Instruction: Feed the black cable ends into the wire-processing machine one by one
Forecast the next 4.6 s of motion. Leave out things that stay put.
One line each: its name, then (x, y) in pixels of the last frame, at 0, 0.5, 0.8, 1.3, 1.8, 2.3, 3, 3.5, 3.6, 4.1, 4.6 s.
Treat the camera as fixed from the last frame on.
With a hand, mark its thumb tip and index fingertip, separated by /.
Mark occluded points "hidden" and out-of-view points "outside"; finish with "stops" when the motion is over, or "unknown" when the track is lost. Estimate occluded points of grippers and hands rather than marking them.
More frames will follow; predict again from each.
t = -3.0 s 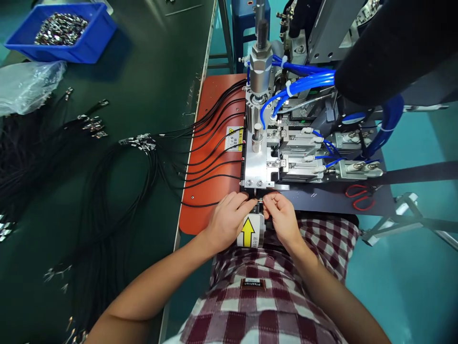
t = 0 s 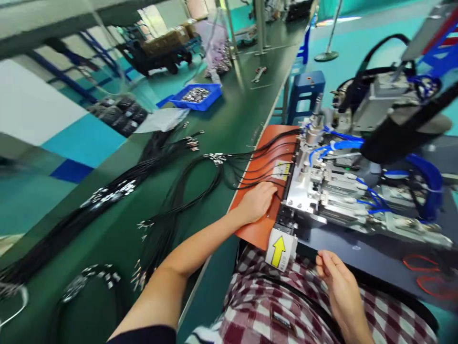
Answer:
black cable: hidden hidden (235, 201) (241, 212) (235, 220) (237, 219) (237, 214) stops
left hand: (269, 200)/(277, 193) (204, 202)/(211, 191) (244, 205)/(246, 203) (251, 222)/(252, 218) (292, 250)/(290, 254) (299, 245)/(300, 251) (299, 242)/(299, 239) (300, 237)/(294, 239) (300, 237)/(297, 239) (302, 238)/(295, 241) (303, 248)/(296, 249)
right hand: (321, 254)/(318, 257) (324, 254)/(321, 257) (279, 251)/(284, 231) (323, 253)/(320, 246) (311, 248)/(306, 249) (323, 245)/(315, 247) (300, 243)/(299, 247) (296, 244)/(296, 251) (296, 243)/(296, 250) (300, 242)/(300, 247) (303, 244)/(303, 252)

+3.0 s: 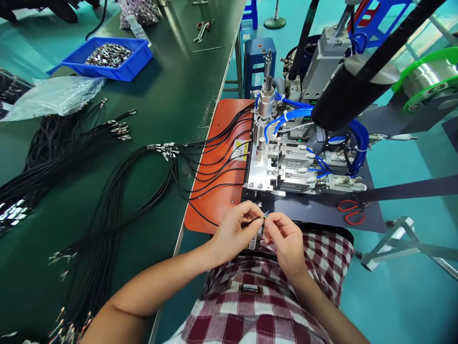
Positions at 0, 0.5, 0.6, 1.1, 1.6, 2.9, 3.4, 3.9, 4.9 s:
left hand: (265, 221)/(265, 218) (265, 217)/(260, 219) (265, 216)/(263, 218) (267, 218)/(262, 220) (269, 226)/(263, 227) (265, 216)/(260, 221) stops
right hand: (266, 221)/(265, 224) (263, 223)/(264, 229) (263, 221)/(264, 227) (266, 220)/(267, 225) (269, 221)/(269, 228) (258, 224)/(259, 230) (267, 219)/(266, 221) (269, 221)/(268, 229) (268, 218)/(266, 227)

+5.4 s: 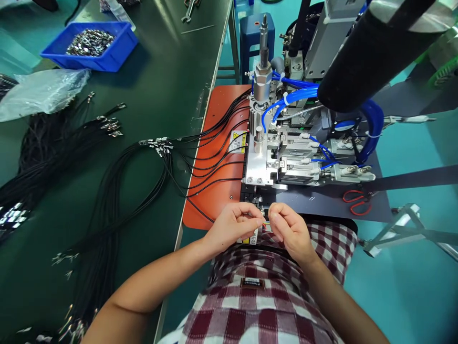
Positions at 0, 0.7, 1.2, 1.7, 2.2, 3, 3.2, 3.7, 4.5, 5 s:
left hand: (266, 220)/(260, 224) (263, 211)/(260, 213) (259, 207)/(257, 211) (261, 206)/(260, 211) (265, 210)/(261, 214) (267, 216)/(265, 219) (267, 214)/(262, 218) (268, 211)/(261, 217) (265, 211)/(259, 215) (264, 209)/(258, 214)
right hand: (272, 213)/(272, 221) (263, 216)/(263, 222) (261, 218)/(261, 224) (263, 215)/(265, 224) (269, 215)/(268, 220) (272, 218)/(271, 222) (274, 212)/(274, 219) (266, 216)/(266, 220) stops

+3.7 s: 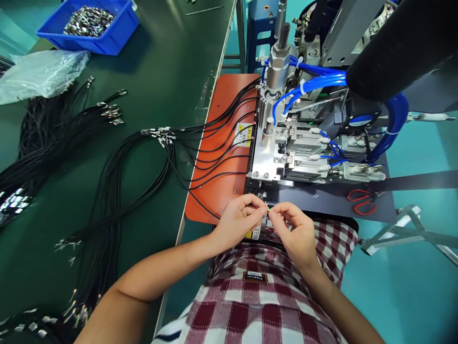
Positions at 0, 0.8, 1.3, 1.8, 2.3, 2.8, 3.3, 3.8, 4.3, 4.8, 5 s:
left hand: (274, 208)/(266, 212) (271, 207)/(265, 211) (270, 205)/(264, 209) (271, 206)/(264, 210) (267, 210)/(269, 211) (254, 197)/(262, 198) (255, 200)/(264, 195) stops
right hand: (271, 212)/(271, 216) (269, 211)/(270, 214) (269, 210)/(269, 213) (270, 209)/(269, 208) (269, 209)/(271, 218) (269, 195)/(271, 201) stops

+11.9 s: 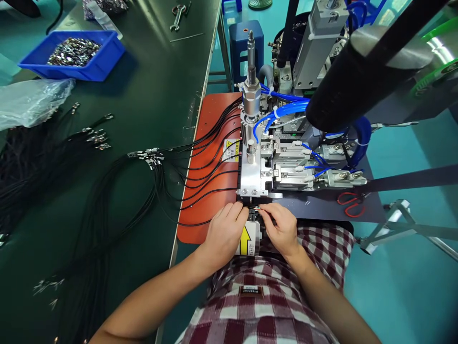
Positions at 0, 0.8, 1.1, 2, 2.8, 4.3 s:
black cable: (185, 226) (185, 225) (185, 225) (185, 225) (183, 208) (183, 208)
left hand: (243, 216)/(248, 213) (244, 217)/(246, 213) (245, 217)/(252, 208) (244, 217)/(254, 209) (223, 231)/(225, 209) (146, 216)/(154, 209)
right hand: (262, 212)/(257, 208) (261, 205)/(261, 214) (259, 206)/(261, 211) (264, 203)/(262, 213) (260, 204)/(260, 212) unknown

